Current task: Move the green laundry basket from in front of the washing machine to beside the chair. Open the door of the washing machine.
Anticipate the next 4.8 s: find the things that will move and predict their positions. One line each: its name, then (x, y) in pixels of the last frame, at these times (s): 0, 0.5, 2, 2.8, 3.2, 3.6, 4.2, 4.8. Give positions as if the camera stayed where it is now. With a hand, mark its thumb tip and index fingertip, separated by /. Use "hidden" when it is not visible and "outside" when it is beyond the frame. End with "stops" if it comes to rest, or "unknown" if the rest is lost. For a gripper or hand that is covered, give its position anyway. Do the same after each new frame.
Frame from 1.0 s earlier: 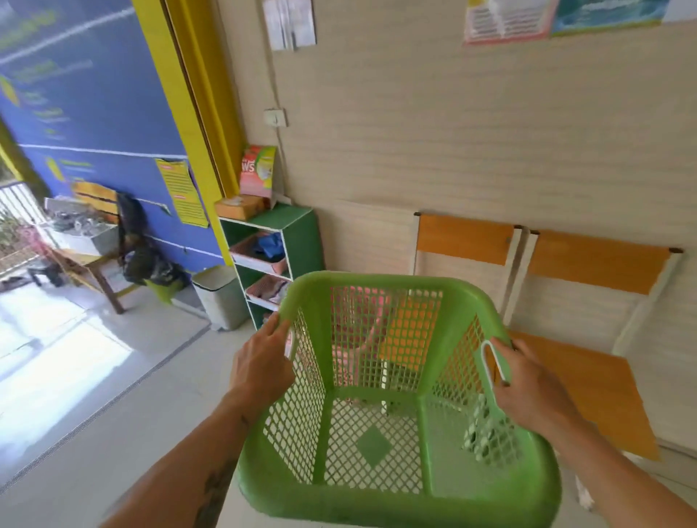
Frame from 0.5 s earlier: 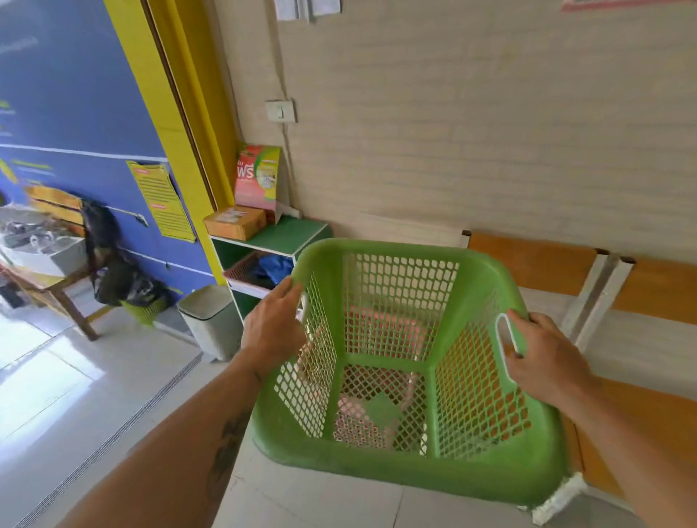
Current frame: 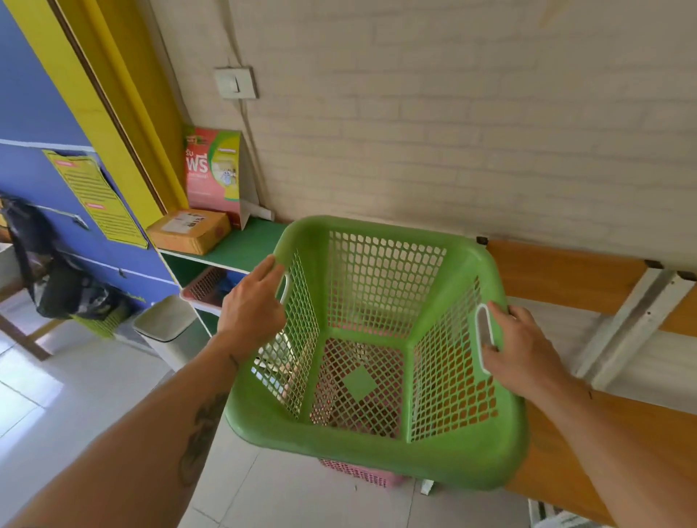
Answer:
green plastic laundry basket: (376, 354) (349, 347) (342, 390) hidden hidden hidden hidden hidden
left hand: (274, 306)/(287, 270) (290, 334)/(303, 307) outside unknown
right hand: (483, 349)/(487, 300) (426, 377)/(434, 338) outside unknown

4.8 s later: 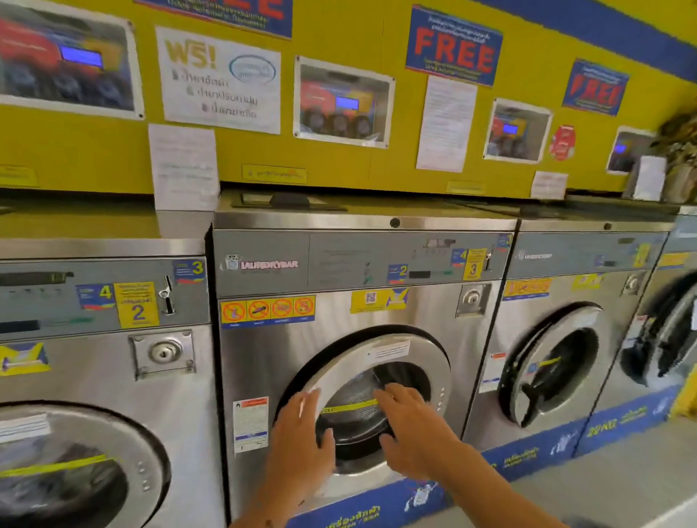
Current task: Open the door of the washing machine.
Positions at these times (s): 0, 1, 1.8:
round steel washing machine door: (368, 412) (371, 413) (477, 484)
left hand: (330, 423)/(317, 383) (353, 418)/(334, 377) (462, 416)/(475, 401)
right hand: (382, 428)/(374, 381) (384, 396)/(367, 347) (526, 464)/(514, 404)

